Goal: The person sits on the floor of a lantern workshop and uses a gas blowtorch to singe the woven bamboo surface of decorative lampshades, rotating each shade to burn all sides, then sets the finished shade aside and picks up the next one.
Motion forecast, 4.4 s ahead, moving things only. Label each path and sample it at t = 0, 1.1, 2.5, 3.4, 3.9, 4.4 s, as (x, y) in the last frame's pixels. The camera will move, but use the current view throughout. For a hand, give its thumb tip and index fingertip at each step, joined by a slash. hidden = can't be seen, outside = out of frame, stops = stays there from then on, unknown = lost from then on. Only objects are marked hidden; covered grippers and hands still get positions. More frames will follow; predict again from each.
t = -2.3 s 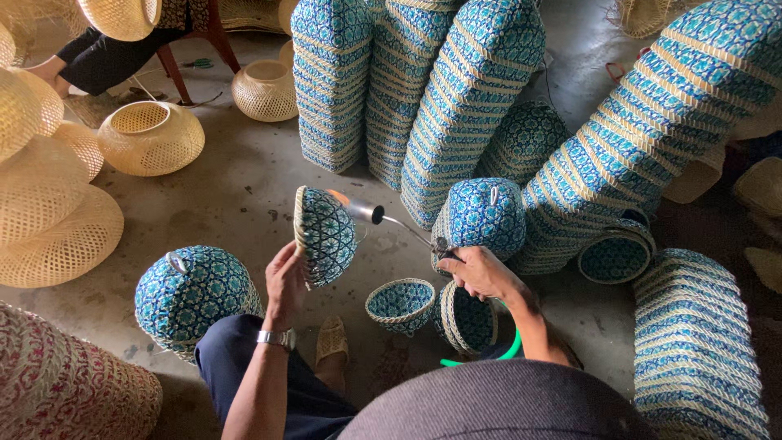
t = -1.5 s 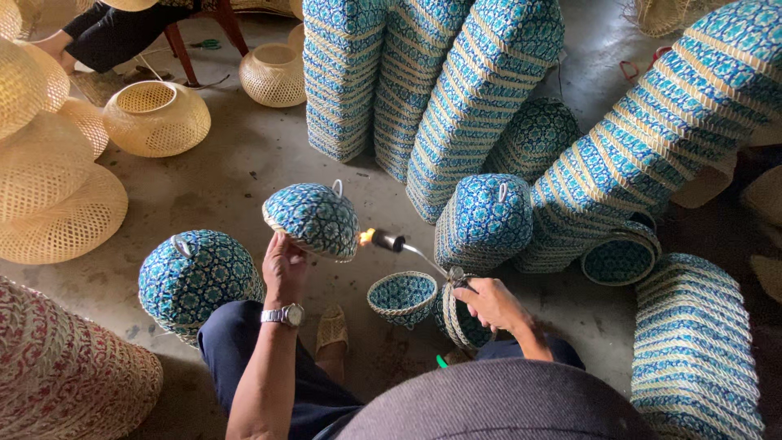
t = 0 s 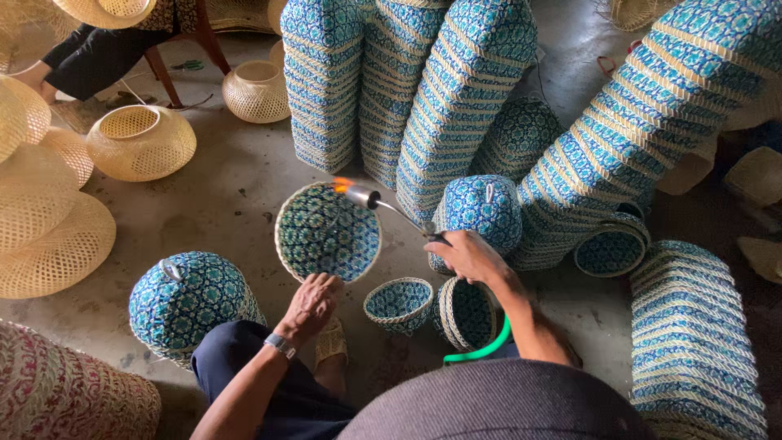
gas blowtorch: (407, 220) (437, 207) (382, 281) (376, 271) (385, 262) (378, 266)
blue patterned woven lampshade: (328, 232) (363, 243) (360, 268) (349, 257) (338, 242) (314, 231)
left hand: (331, 298)/(336, 279) (385, 303)/(390, 290) (325, 295)/(330, 290) (328, 292)/(329, 280) (328, 283)/(324, 272) (314, 272)/(298, 263)
right hand: (431, 248)/(436, 257) (414, 252)/(431, 257) (418, 302)/(429, 312) (403, 299)/(413, 303) (398, 293)/(413, 298) (400, 299)/(415, 303)

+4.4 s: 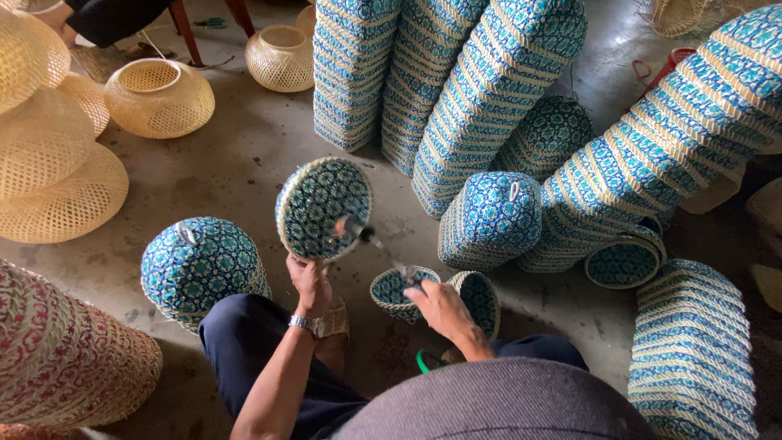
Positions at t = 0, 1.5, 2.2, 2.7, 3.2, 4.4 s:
gas blowtorch: (386, 253) (420, 234) (389, 243) (434, 255) (429, 232) (461, 215)
blue patterned woven lampshade: (324, 209) (331, 218) (375, 223) (335, 207) (345, 226) (220, 166)
left hand: (319, 250)/(304, 239) (319, 257)/(315, 251) (343, 254)/(349, 250) (300, 232)/(306, 228) (304, 230)/(310, 230) (203, 212)/(156, 187)
right hand: (405, 289)/(419, 294) (436, 268)/(448, 273) (412, 273)/(421, 279) (457, 295)/(464, 313) (452, 272)/(459, 290) (477, 261)/(482, 279)

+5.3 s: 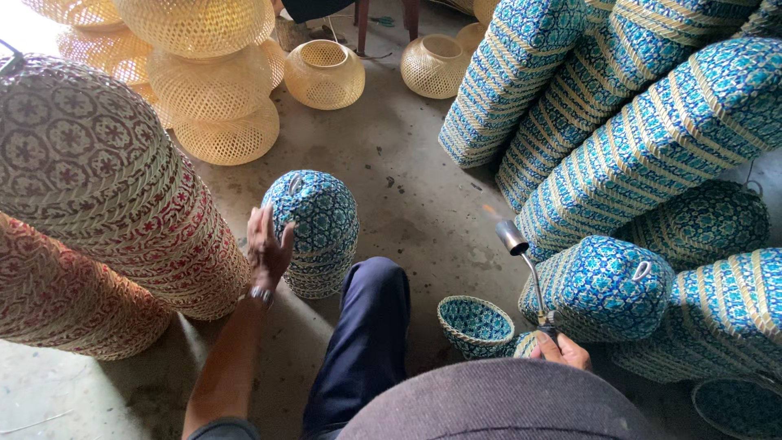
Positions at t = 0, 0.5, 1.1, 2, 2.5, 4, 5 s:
gas blowtorch: (535, 277) (459, 238) (429, 230) (412, 243) (413, 239) (489, 274) (481, 294)
blue patterned woven lampshade: (477, 325) (477, 325) (477, 325) (477, 325) (477, 325) (423, 333) (407, 201)
left hand: (292, 220)/(272, 195) (303, 187)/(304, 185) (314, 200)/(309, 192) (304, 205)/(295, 192) (297, 253)/(280, 237) (413, 372)/(405, 354) (378, 227)/(376, 217)
right hand: (540, 335)/(537, 349) (479, 284)/(476, 279) (449, 269)/(446, 264) (434, 280)/(434, 285) (436, 275)/(436, 270) (494, 329)/(495, 349) (490, 344)/(491, 356)

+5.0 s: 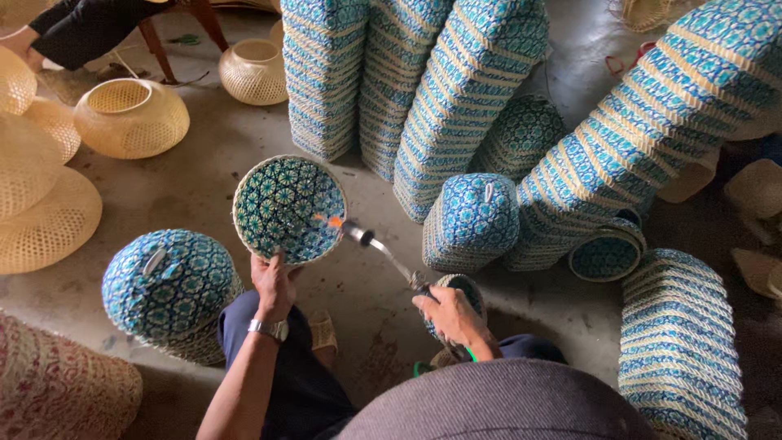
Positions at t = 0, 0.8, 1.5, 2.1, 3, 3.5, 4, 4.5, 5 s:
gas blowtorch: (393, 262) (414, 227) (421, 230) (401, 228) (388, 234) (404, 248) (423, 229) (439, 223) (419, 224)
blue patterned woven lampshade: (290, 210) (314, 212) (326, 223) (341, 236) (337, 225) (331, 222) (337, 225) (372, 252) (391, 306)
left hand: (278, 245)/(272, 237) (299, 246)/(290, 234) (304, 253)/(293, 235) (316, 258)/(308, 235) (318, 253)/(309, 235) (314, 250)/(304, 235) (324, 264)/(320, 249) (360, 295)/(357, 278) (344, 272)/(351, 251)
right hand: (417, 300)/(424, 309) (437, 268)/(444, 283) (440, 264)/(444, 278) (418, 267)/(425, 280) (402, 274)/(408, 285) (412, 287)/(418, 302) (412, 275)/(418, 287) (412, 262)/(422, 272) (433, 276)/(445, 275)

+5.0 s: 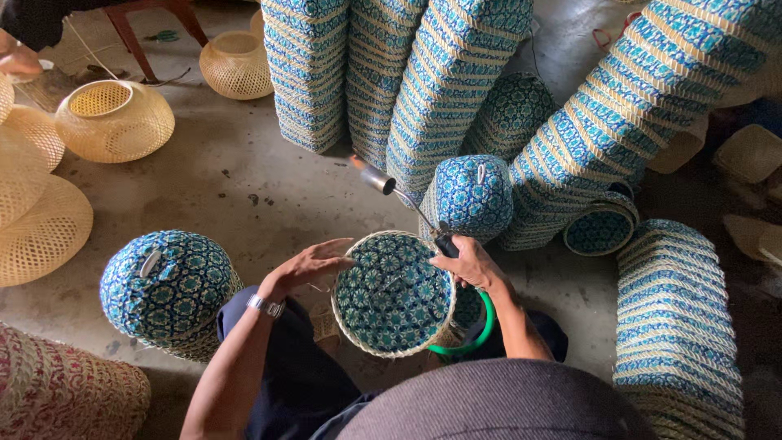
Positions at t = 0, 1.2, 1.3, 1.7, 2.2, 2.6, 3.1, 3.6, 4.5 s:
gas blowtorch: (415, 210) (372, 250) (380, 237) (360, 259) (370, 249) (382, 228) (374, 243) (390, 230) (410, 225)
blue patterned woven lampshade: (392, 293) (353, 233) (354, 233) (347, 236) (337, 234) (337, 234) (331, 235) (335, 238) (342, 233)
left hand: (343, 262)/(349, 241) (328, 264)/(321, 243) (329, 264)/(321, 244) (326, 266)/(307, 243) (325, 257)/(285, 239) (323, 259)/(286, 242) (316, 255)/(274, 240) (314, 251)/(277, 241) (314, 257)/(316, 250)
right hand: (432, 261)/(444, 259) (404, 283)/(418, 288) (403, 278)/(421, 284) (400, 287)/(407, 282) (403, 282)/(410, 276) (412, 260)/(426, 272) (412, 274)/(419, 272) (419, 268)/(426, 265) (436, 260)/(449, 274)

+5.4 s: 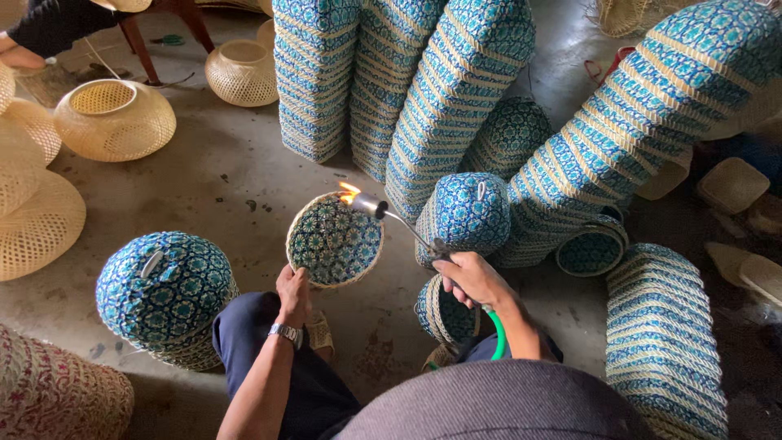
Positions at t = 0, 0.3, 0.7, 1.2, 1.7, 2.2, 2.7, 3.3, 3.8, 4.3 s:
gas blowtorch: (412, 230) (417, 234) (424, 241) (416, 240) (429, 261) (419, 243) (418, 262) (408, 262) (389, 268) (417, 243)
blue patterned woven lampshade: (335, 240) (328, 243) (322, 238) (329, 239) (318, 227) (316, 223) (308, 214) (315, 210) (348, 218) (351, 229)
left hand: (304, 265)/(309, 254) (294, 263)/(297, 248) (287, 258)/(289, 239) (294, 254)/(291, 236) (296, 262)/(301, 252) (305, 261)/(304, 251) (321, 260)/(317, 256) (324, 256)/(319, 250) (340, 261)/(339, 255) (340, 269)/(339, 265)
right hand: (442, 264)/(453, 286) (451, 267)/(463, 288) (453, 274)/(466, 296) (436, 275)/(448, 294) (455, 293)/(466, 315) (440, 276)/(452, 298) (445, 293)/(457, 314) (435, 297)/(447, 313) (413, 296)/(427, 310) (431, 282)/(442, 292)

